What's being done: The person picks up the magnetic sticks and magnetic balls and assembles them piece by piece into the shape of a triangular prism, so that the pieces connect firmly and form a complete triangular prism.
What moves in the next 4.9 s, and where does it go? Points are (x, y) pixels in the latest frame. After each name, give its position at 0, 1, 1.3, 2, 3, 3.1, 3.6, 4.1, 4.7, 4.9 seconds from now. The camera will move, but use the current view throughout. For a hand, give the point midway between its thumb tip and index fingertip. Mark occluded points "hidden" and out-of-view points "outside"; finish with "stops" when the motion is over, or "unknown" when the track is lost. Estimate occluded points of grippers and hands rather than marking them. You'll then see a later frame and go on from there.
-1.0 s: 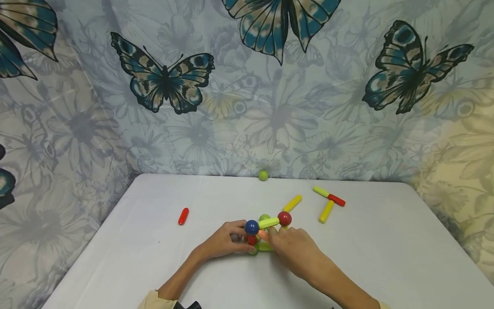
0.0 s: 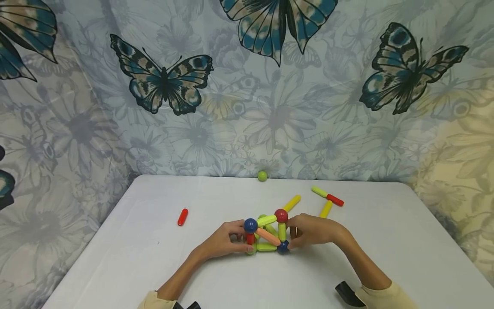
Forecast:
long orange magnetic stick: (268, 236) (267, 234) (267, 233) (263, 229) (257, 225) (257, 225) (258, 224) (262, 225) stops
left hand: (260, 247) (259, 242) (258, 241) (256, 231) (257, 233) (257, 233) stops
right hand: (293, 244) (289, 244) (289, 244) (287, 251) (279, 235) (279, 236) (280, 237) (314, 206) (340, 204) (339, 202)

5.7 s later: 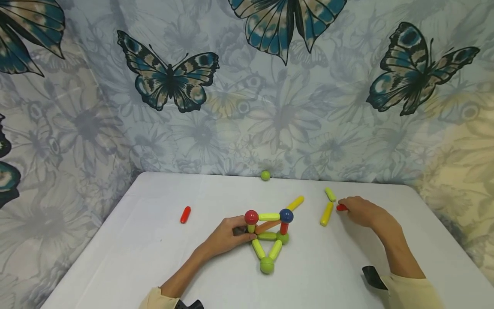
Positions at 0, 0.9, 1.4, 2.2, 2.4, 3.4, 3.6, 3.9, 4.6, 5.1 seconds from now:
green magnetic ball: (266, 175) (266, 175) (266, 175) (266, 175) (266, 175) (274, 184) (282, 181) (297, 189) (273, 249) (270, 249)

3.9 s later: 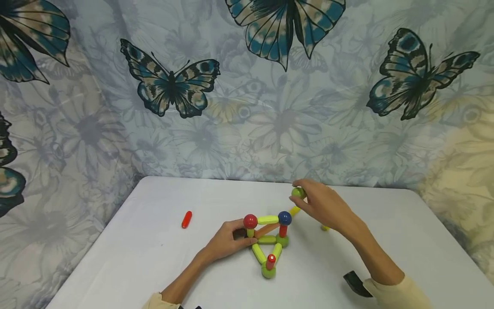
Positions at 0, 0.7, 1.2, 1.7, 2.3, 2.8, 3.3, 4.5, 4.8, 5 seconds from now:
green magnetic ball: (298, 193) (273, 254) stops
short lime green magnetic stick: (331, 199) (331, 199) (331, 199) (331, 199) (346, 209) (336, 203) (294, 224) (281, 233) stops
right hand: (299, 196) (276, 261) (275, 260) (323, 203) (347, 213) (339, 202) (300, 225) (290, 226) (285, 241) (280, 241)

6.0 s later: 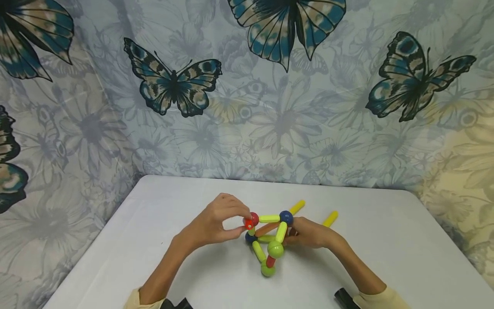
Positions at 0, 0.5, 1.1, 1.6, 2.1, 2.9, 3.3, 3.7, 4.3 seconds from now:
magnetic stick and ball structure: (269, 240) (270, 240) (269, 237) (271, 230) (271, 222) stops
short red magnetic stick: (270, 261) (270, 261) (270, 261) (286, 247) (286, 229) hidden hidden hidden hidden
green magnetic ball: (275, 249) (275, 249) (275, 249) (289, 234) (288, 216) stops
short lime green magnetic stick: (281, 232) (281, 232) (281, 232) (284, 218) (274, 206) stops
short red magnetic stick: (249, 223) (261, 236) (263, 231) (272, 229) (272, 219) stops
long yellow magnetic stick: (330, 220) (330, 220) (330, 220) hidden hidden (273, 231) (273, 229) (272, 231) (269, 231)
left hand: (252, 224) (267, 234) (264, 230) (265, 237) stops
right hand: (283, 240) (285, 240) (287, 236) (308, 215) unknown

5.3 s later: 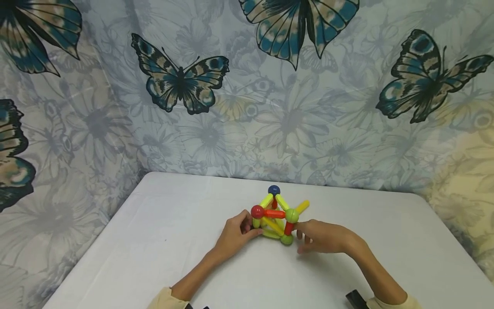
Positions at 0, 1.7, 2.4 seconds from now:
short red magnetic stick: (289, 228) (259, 227) (257, 227)
green magnetic ball: (292, 215) (262, 217) (261, 217)
short lime green magnetic stick: (283, 203) (279, 216) (278, 215)
short red magnetic stick: (275, 214) (267, 204) (266, 203)
long yellow magnetic stick: (302, 207) (315, 241) (276, 229)
right hand: (302, 247) (333, 247) (291, 242)

